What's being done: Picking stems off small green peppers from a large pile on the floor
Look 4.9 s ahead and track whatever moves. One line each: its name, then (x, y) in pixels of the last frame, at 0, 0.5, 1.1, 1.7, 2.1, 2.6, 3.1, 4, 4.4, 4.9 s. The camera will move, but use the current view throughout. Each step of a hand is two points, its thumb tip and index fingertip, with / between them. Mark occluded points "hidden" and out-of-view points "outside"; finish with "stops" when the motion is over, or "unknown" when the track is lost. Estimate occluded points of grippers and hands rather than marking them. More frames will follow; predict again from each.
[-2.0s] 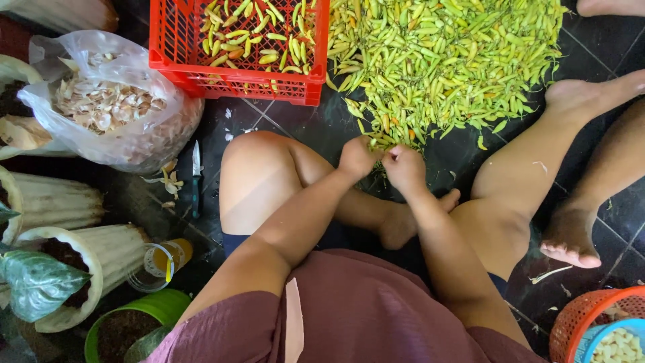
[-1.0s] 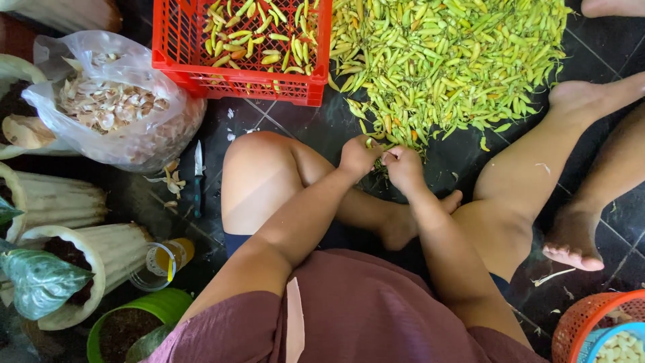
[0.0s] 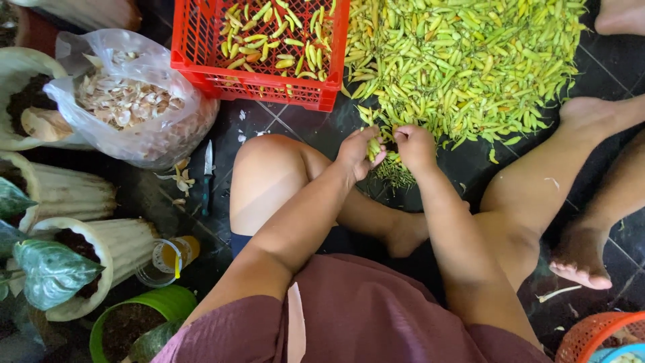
left hand: (375, 123)/(375, 128) (358, 31)/outside (385, 165)/(382, 157) (388, 154)/(383, 158) (388, 150)/(380, 151) (382, 144)/(382, 143) (390, 169)/(384, 163) (381, 142)/(373, 143) (388, 160)/(386, 158) (384, 142)/(382, 140)
right hand: (399, 134)/(396, 131) (397, 139)/(401, 143) (388, 157)/(393, 159) (406, 148)/(412, 148) (402, 151)/(401, 154) (393, 159)/(399, 159) (391, 162)/(391, 162) (392, 155)/(392, 153) (395, 151)/(395, 148) (385, 176)/(387, 176)

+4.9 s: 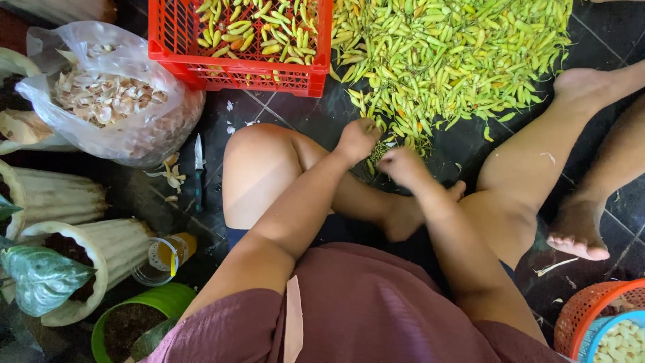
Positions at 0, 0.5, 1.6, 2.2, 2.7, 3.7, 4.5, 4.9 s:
left hand: (377, 130)/(375, 127) (383, 140)/(378, 141) (375, 134)/(374, 132) (382, 152)/(377, 159) (388, 151)/(384, 148) (345, 26)/outside (356, 124)/(359, 121) (378, 141)/(373, 136)
right hand: (380, 165)/(381, 164) (384, 153)/(387, 147) (390, 145)/(392, 143) (396, 140)/(396, 143) (395, 151)/(396, 144) (382, 141)/(382, 141) stops

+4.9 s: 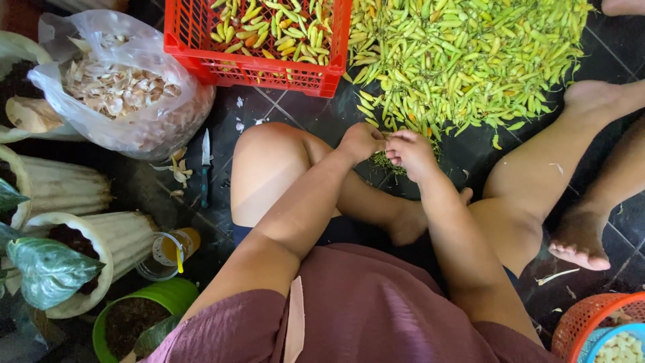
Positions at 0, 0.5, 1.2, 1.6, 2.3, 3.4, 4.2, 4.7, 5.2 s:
left hand: (384, 143)/(379, 138) (371, 118)/(373, 120) (387, 142)/(383, 140) (371, 118)/(366, 123) (363, 114)/(364, 126) (372, 129)/(367, 136) (388, 137)/(385, 141) (393, 139)/(384, 136) (387, 134)/(373, 134)
right hand: (388, 143)/(388, 138) (392, 142)/(390, 138) (391, 133)/(390, 130) (385, 143)/(386, 138) (380, 132)/(379, 129) (379, 137)/(382, 138) (428, 142)/(430, 141) (390, 152)/(392, 147) (403, 153)/(399, 163)

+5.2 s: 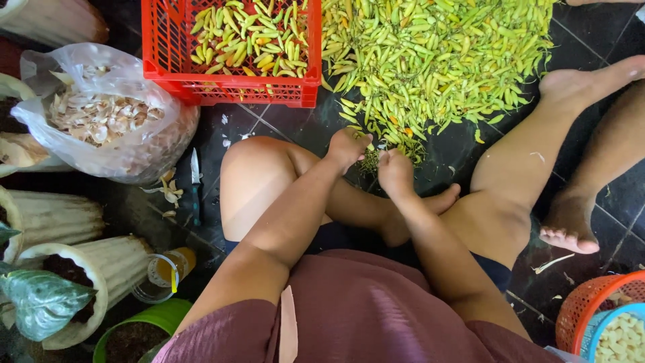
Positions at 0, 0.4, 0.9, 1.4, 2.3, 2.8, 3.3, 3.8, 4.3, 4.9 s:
handful of small green peppers: (365, 142) (362, 148) (369, 149) (365, 142) (313, 41) hidden hidden hidden hidden hidden
left hand: (369, 135)/(356, 136) (368, 133)/(365, 139) (370, 141)/(363, 140) (367, 130)/(362, 137) (303, 26)/(316, 18) (359, 122)/(355, 126) (339, 122)/(340, 135) (336, 121)/(339, 133) (347, 127)/(345, 137) (371, 146)/(371, 143)
right hand: (385, 152)/(382, 162) (416, 140)/(419, 143) (376, 158)/(373, 156) (392, 144)/(384, 139) (387, 141)/(387, 137) (384, 144)/(385, 141) (354, 135)/(357, 128) (357, 130)/(363, 123) (356, 145)/(355, 146) (415, 134)/(420, 138)

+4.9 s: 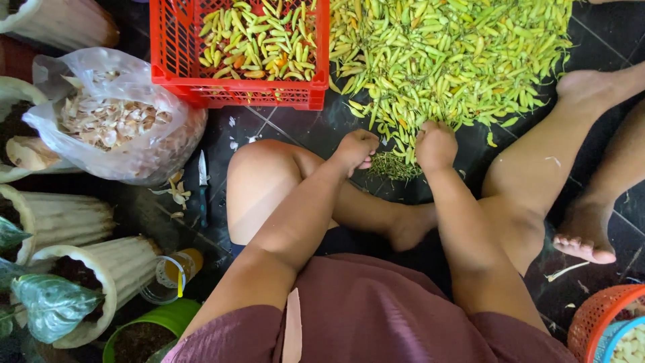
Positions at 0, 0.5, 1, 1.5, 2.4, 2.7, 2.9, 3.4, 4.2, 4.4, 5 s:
handful of small green peppers: hidden (385, 149) (365, 145) (367, 150) (367, 143) (359, 142) (360, 141) (367, 133) (306, 32) hidden hidden
left hand: (376, 143)/(376, 140) (386, 149)/(384, 145) (368, 120)/(371, 137) (372, 132)/(371, 140) (368, 131)/(366, 134) (363, 122)/(362, 130) (364, 120)/(361, 130) (375, 135)/(369, 136) (324, 43)/(310, 29) (325, 22)/outside (385, 144)/(383, 144)
right hand: (420, 130)/(426, 134) (396, 146)/(394, 147) (390, 149)/(391, 147) (400, 139)/(404, 138) (390, 133)/(394, 132) (392, 137)/(390, 137) (384, 133)/(380, 132) (377, 134)/(377, 135) (406, 142)/(400, 141) (418, 142)/(419, 139) (394, 159)/(393, 152)

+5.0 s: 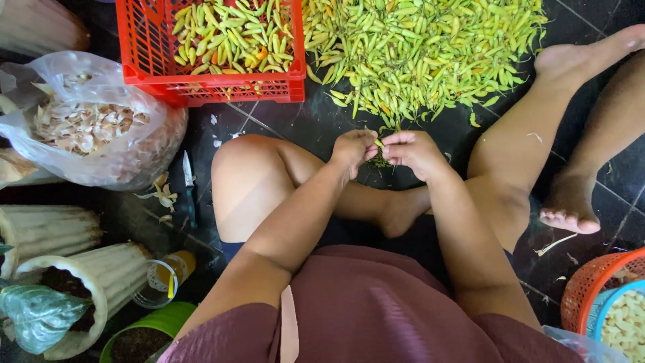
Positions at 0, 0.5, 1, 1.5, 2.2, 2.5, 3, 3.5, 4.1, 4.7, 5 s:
red plastic crate: (214, 50) (214, 50) (214, 50) (214, 50) (214, 50) (214, 50) (214, 50) (214, 50) (218, 0) outside hidden
handful of small green peppers: (379, 144) (376, 146) (373, 147) (370, 149) (366, 140) (373, 124) (354, 122) hidden hidden hidden hidden
left hand: (375, 134)/(374, 134) (355, 124)/(354, 132) (365, 131)/(357, 135) (371, 141)/(373, 140) (363, 132)/(372, 132) (371, 124)/(370, 131) (360, 119)/(362, 115) (227, 38)/(203, 20) (195, 154)/(186, 144) (84, 225)/(60, 203) (43, 281)/(4, 259)
right hand: (384, 150)/(383, 143) (380, 143)/(379, 140) (375, 137)/(380, 136) (376, 147)/(374, 150) (389, 131)/(396, 131) (380, 132)/(383, 130) (376, 136)/(378, 132) (325, 85)/(339, 77) (335, 40)/(336, 26) (593, 39)/(562, 8) unknown

